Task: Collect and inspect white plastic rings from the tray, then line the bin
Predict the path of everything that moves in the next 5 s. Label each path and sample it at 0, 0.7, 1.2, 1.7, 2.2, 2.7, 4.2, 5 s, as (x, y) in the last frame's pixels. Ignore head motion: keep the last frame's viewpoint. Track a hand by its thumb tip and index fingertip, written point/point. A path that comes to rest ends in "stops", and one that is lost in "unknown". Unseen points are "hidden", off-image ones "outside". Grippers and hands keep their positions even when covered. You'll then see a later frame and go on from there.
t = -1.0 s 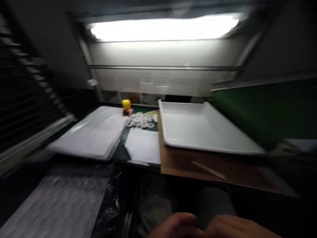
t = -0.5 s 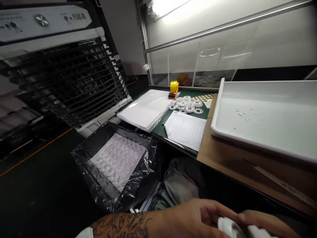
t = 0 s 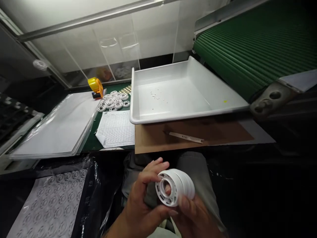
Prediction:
stack of white plastic rings: (174, 187) (174, 196) (183, 201) (185, 206) (186, 210) (187, 212) (162, 196) (159, 190)
left hand: (172, 214)/(161, 182) (174, 211)/(167, 178) (193, 219)/(179, 184) (199, 236)/(185, 186) outside/(186, 183) outside/(187, 191) (153, 186)/(167, 181) (171, 203)/(163, 175)
right hand: (178, 197)/(160, 191) (160, 214)/(161, 168) (170, 215)/(173, 171) (170, 222)/(174, 173) (173, 227)/(177, 177) (176, 233)/(177, 177) (182, 215)/(180, 205) (178, 201)/(176, 185)

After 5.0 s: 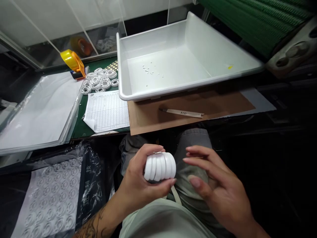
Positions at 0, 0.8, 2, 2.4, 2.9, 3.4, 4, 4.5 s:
stack of white plastic rings: (160, 167) (163, 184) (161, 179) (164, 190) stops
white plastic ring: hidden hidden hidden (198, 165) (206, 167) (219, 151) (225, 175) (214, 170)
white plastic ring: hidden hidden hidden hidden hidden hidden (212, 172) (205, 169)
left hand: (174, 177)/(164, 151) (181, 201)/(171, 165) (160, 184)/(170, 153) (151, 168)/(179, 154) (148, 164)/(184, 155) (151, 159)/(183, 156) (148, 161)/(185, 156) (153, 159)/(181, 155)
right hand: (181, 175)/(179, 160) (176, 177)/(156, 163) (187, 197)/(175, 166) (207, 184)/(188, 174) (220, 183)/(194, 177) (235, 152)/(214, 153) (203, 197)/(193, 184) (197, 187)/(186, 169)

